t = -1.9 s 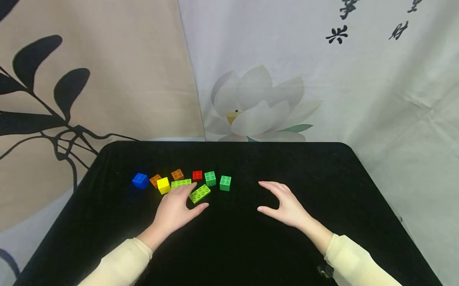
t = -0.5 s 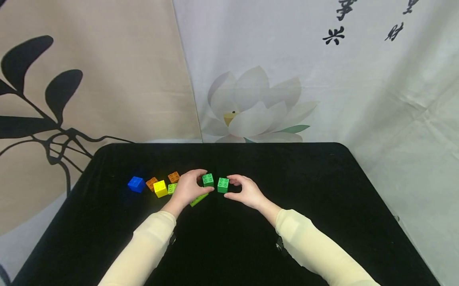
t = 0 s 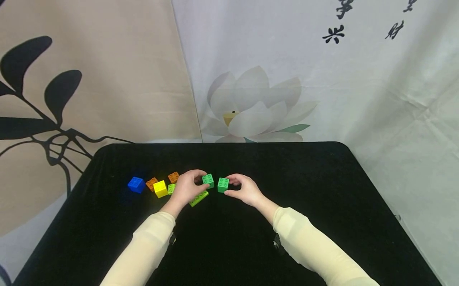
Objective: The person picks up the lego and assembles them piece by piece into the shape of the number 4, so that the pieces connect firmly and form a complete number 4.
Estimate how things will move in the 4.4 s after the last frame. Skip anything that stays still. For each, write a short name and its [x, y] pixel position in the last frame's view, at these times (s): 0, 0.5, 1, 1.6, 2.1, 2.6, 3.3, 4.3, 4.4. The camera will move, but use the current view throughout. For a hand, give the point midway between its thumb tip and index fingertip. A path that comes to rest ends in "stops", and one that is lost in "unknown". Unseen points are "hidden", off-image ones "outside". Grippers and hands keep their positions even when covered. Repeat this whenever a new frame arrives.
green square brick: [208, 180] [211, 181] [218, 182] [232, 184] [236, 186] stops
green square brick: [223, 185] [226, 186] [239, 192] [239, 194] [237, 199] stops
left hand: [204, 180] [207, 181] [214, 181] [228, 183] [233, 185] stops
right hand: [222, 185] [225, 186] [237, 193] stops

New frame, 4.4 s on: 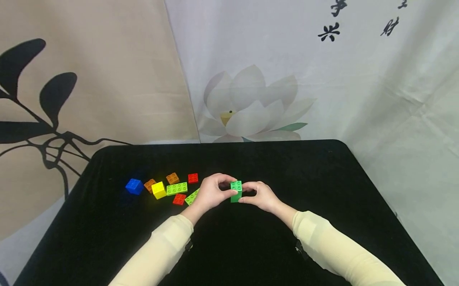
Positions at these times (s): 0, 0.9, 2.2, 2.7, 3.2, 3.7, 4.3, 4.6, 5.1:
lime green long plate: [191, 197] [191, 197] [197, 196] [199, 202] [200, 200] [211, 191] [221, 185] [222, 183] [229, 182]
left hand: [232, 187] [192, 176] [196, 196] [200, 202] [201, 200] [211, 190] [221, 184] [222, 182] [229, 182]

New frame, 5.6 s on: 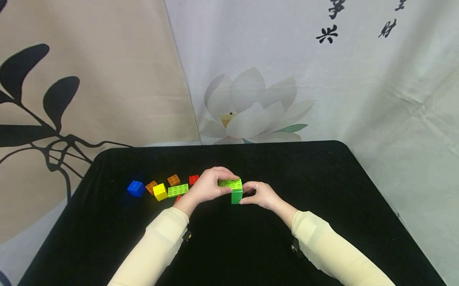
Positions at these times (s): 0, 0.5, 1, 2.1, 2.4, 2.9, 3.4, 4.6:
left hand: [232, 184] [233, 186] [233, 186] [231, 184] [226, 184] [195, 181] [180, 183] [176, 189]
right hand: [236, 197] [235, 196] [236, 197] [235, 196] [237, 190] [235, 184] stops

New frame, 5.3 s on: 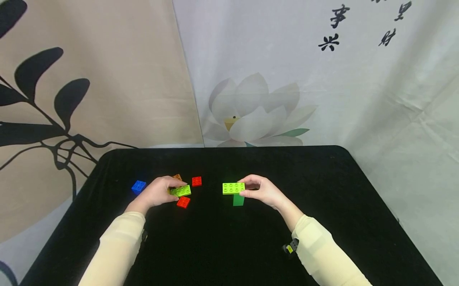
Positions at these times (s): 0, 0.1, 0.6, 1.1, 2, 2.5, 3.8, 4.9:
lime green long plate: [181, 191] [181, 191] [182, 187] [190, 185] [214, 185] [222, 185] stops
left hand: [179, 192] [178, 192] [179, 188] [188, 185] [212, 185] [220, 186] stops

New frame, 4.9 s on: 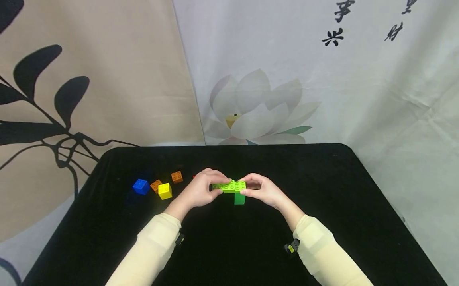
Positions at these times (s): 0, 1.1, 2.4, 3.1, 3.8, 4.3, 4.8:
red square brick: [185, 204] [185, 204] [186, 204] [187, 205] [191, 202] [203, 198] [216, 194]
left hand: [222, 187] [197, 189] [184, 203] [184, 206] [188, 203] [198, 199] [211, 192]

